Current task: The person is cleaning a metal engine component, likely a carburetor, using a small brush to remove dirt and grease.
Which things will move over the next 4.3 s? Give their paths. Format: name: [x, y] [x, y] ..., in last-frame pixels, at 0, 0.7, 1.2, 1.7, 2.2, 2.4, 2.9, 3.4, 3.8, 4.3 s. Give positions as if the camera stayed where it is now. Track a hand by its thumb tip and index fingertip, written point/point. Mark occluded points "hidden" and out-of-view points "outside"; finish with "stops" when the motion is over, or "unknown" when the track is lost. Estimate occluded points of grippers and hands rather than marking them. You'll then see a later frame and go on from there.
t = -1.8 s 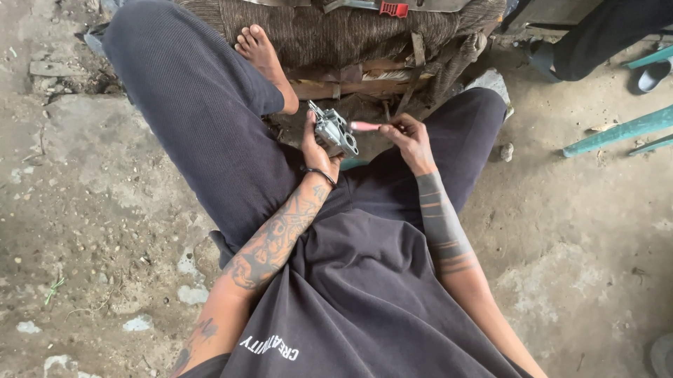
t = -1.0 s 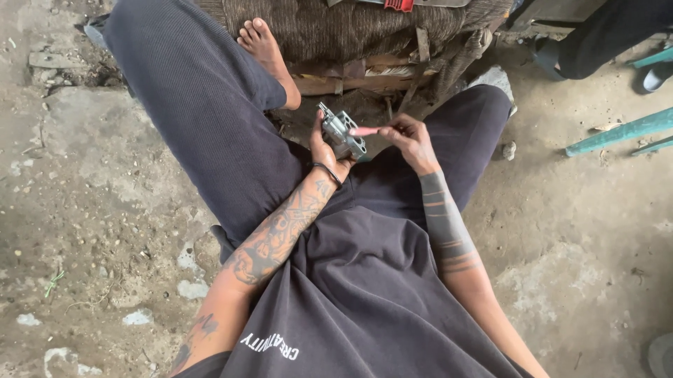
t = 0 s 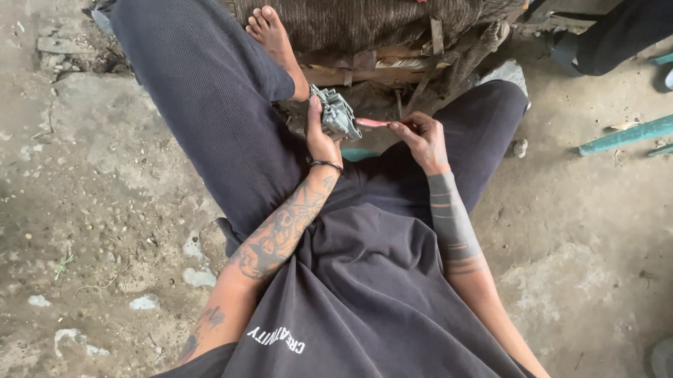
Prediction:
silver metal carburetor: [336, 114] [343, 114] [335, 110] [333, 113] [347, 117] [353, 122] [352, 124] [358, 125] [359, 124] [346, 130]
pink toothbrush: [381, 124] [386, 122] [373, 132] [450, 109] [401, 119] [394, 105] [386, 121] [384, 128] [400, 120] [387, 128]
left hand: [315, 95]/[321, 93] [322, 93]/[334, 90] [320, 95]/[318, 89] [303, 95]/[322, 98] [319, 91]/[342, 90] [329, 102]/[343, 96] [329, 99]/[349, 102] [338, 99]/[358, 107] [339, 97]/[360, 102] [325, 108]/[345, 112]
right hand: [392, 125]/[399, 132] [394, 122]/[405, 113] [387, 129]/[404, 153] [457, 103]/[443, 134] [411, 126]/[408, 133] [410, 115]/[403, 120] [395, 122]/[389, 122] [390, 123]/[398, 136] [408, 120]/[406, 123] [399, 127]/[405, 139]

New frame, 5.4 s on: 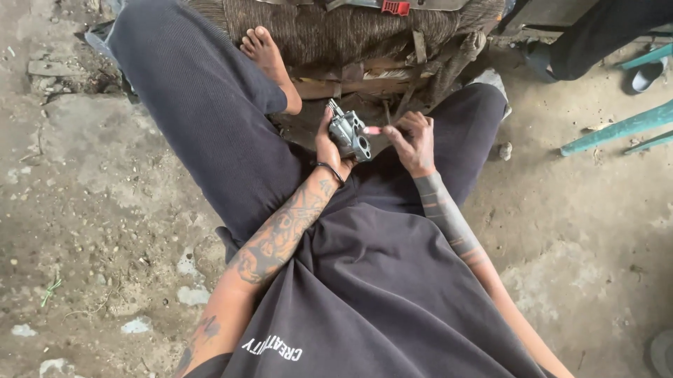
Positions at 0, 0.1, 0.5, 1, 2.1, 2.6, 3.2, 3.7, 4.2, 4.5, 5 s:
pink toothbrush: [376, 130] [376, 127] [377, 135] [376, 134] [384, 126] [382, 127] [376, 128] [383, 126] [388, 117] [374, 134] [376, 127]
left hand: [328, 109]/[352, 121] [327, 108]/[351, 122] [327, 108]/[351, 121] [327, 107]/[350, 122] [334, 109]/[356, 121] [335, 108]/[350, 124] [336, 105]/[345, 123] [341, 103]/[352, 122] [343, 101]/[351, 116] [325, 100]/[336, 115] [323, 104]/[337, 114]
right hand: [382, 129]/[394, 139] [383, 126]/[396, 138] [382, 132]/[395, 141] [381, 131]/[394, 141] [389, 124]/[398, 135] [387, 126]/[399, 136] [383, 126]/[394, 137] [392, 121]/[399, 135] [396, 113]/[397, 127] [383, 127]/[394, 135] [388, 121]/[398, 130]

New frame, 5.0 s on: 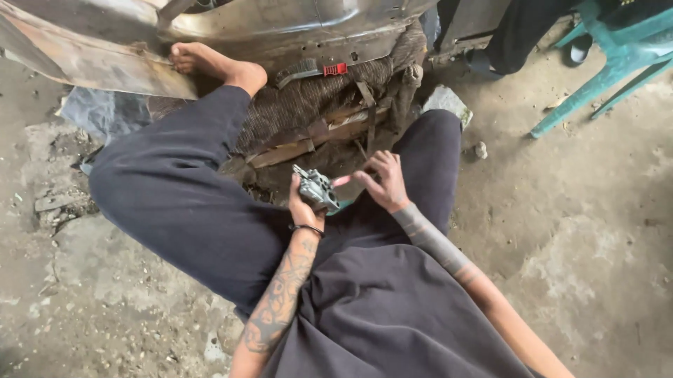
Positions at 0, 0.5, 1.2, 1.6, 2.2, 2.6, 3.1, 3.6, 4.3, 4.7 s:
silver metal carburetor: [317, 190] [309, 187] [321, 189] [310, 184] [271, 62] outside outside outside outside outside
pink toothbrush: [346, 180] [347, 172] [352, 165] [339, 154] [324, 12] [313, 11] [278, 39] [286, 13] [288, 25] [282, 24]
left hand: [296, 172]/[312, 175] [288, 170]/[310, 171] [300, 169]/[318, 167] [287, 167]/[304, 165] [249, 25]/[266, 40] outside outside outside outside outside
right hand: [354, 173]/[366, 176] [354, 169]/[367, 171] [361, 157]/[368, 162] [341, 147]/[352, 144] [334, 0]/[341, 16] [324, 14]/[319, 18] [291, 34]/[293, 56] [299, 13]/[302, 0] [301, 32]/[297, 26] [298, 26]/[291, 24]

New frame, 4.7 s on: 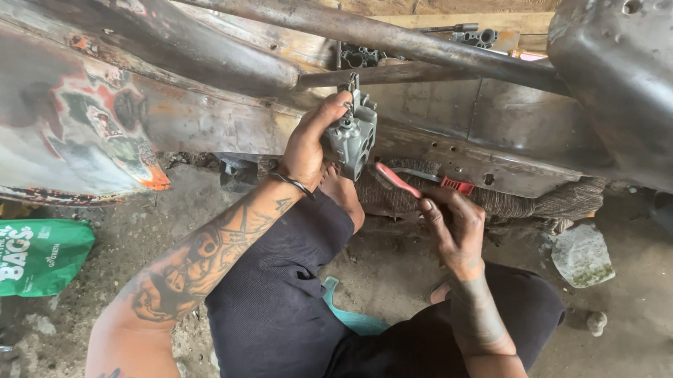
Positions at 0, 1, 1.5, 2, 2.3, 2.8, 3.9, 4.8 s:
silver metal carburetor: [352, 131] [354, 136] [365, 152] [367, 164] [362, 165] [364, 165] [359, 165] [354, 238]
pink toothbrush: [407, 188] [412, 190] [404, 191] [419, 184] [415, 173] [416, 167] [417, 179] [380, 290]
left hand: [349, 99]/[356, 109] [348, 101]/[360, 96] [362, 107]/[382, 122] [363, 124]/[380, 134] [361, 125]/[379, 144] [363, 124]/[373, 142] [356, 127]/[370, 143] [370, 208]/[383, 205]
right hand: [423, 201]/[417, 192] [425, 207]/[425, 198] [421, 205]/[420, 192] [430, 202]/[430, 190] [428, 191]/[425, 183] [429, 186]/[424, 176] [431, 190]/[428, 181] [393, 305]/[396, 289]

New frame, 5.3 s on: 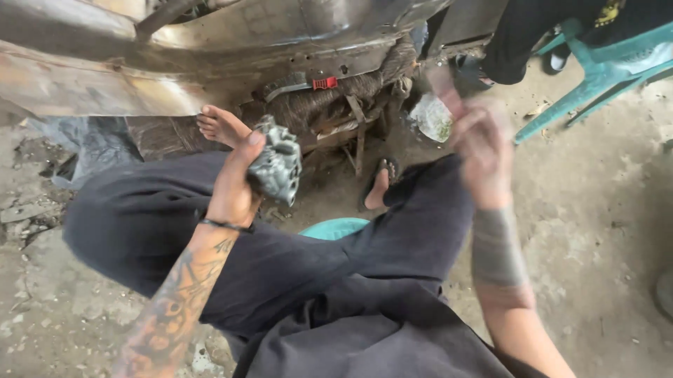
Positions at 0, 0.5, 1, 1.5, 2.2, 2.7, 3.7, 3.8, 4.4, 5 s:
silver metal carburetor: [277, 161] [284, 186] [290, 193] [290, 186] [289, 186] [302, 188] [281, 188] [285, 187] [299, 194] [303, 191]
pink toothbrush: [450, 98] [396, 140] [357, 170] [328, 193] [334, 199] [338, 208] [346, 192] [336, 206] [352, 190] [347, 189]
left hand: [259, 135]/[277, 128] [259, 162]/[276, 172] [263, 169]/[285, 178] [267, 170]/[283, 176] [271, 170]/[281, 176] [293, 173]/[293, 173] [256, 174]/[274, 167] [259, 173]/[275, 168] [279, 173]/[303, 170] [284, 175]/[301, 175]

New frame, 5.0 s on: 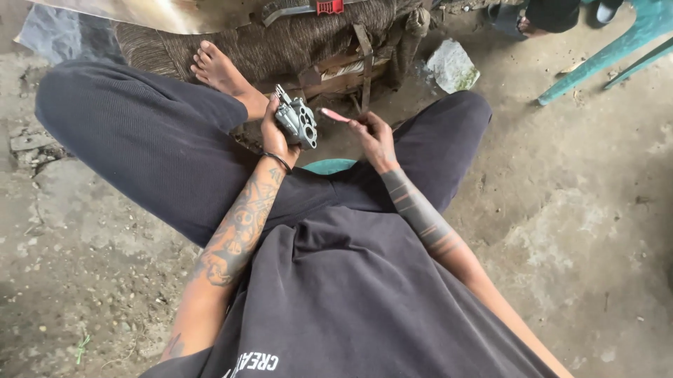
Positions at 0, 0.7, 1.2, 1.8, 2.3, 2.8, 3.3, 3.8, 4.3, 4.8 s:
pink toothbrush: [343, 120] [338, 125] [353, 111] [328, 133] [335, 129] [332, 133] [336, 125] [333, 132] [340, 119] [332, 131]
right hand: [349, 124]/[351, 123] [345, 128]/[351, 132] [359, 119]/[362, 126] [335, 135]/[341, 132] [342, 130]/[350, 134] [340, 131]/[348, 135] [343, 126]/[350, 133] [341, 130]/[348, 134] [346, 124]/[353, 129] [341, 130]/[348, 135]

